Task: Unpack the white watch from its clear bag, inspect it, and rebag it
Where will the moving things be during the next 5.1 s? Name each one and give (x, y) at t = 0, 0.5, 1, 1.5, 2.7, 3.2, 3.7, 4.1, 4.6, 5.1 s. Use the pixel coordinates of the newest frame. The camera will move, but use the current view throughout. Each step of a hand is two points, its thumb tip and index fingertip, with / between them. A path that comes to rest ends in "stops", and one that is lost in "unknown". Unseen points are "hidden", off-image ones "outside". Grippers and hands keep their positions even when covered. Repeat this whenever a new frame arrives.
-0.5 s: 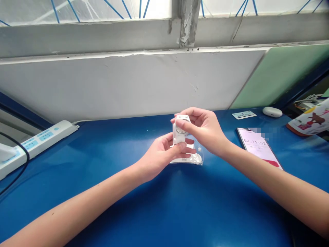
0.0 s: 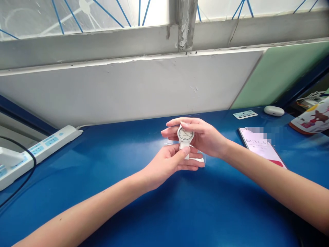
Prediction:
white wristwatch: (186, 134) (183, 136) (179, 130) (190, 150) (189, 150) (189, 150) (188, 149) (190, 150) (188, 150) (187, 151)
left hand: (195, 146)/(200, 152) (194, 145)/(198, 160) (185, 142)/(187, 149) (187, 156)/(188, 148) (184, 161)/(186, 146) stops
right hand: (180, 124)/(169, 126) (186, 110)/(165, 124) (180, 126)/(173, 126) (199, 154)/(193, 148) (203, 152)/(196, 150) (207, 157)/(193, 153) (203, 161)/(192, 154) (205, 154)/(195, 143) (200, 163)/(189, 149) (198, 167)/(187, 148)

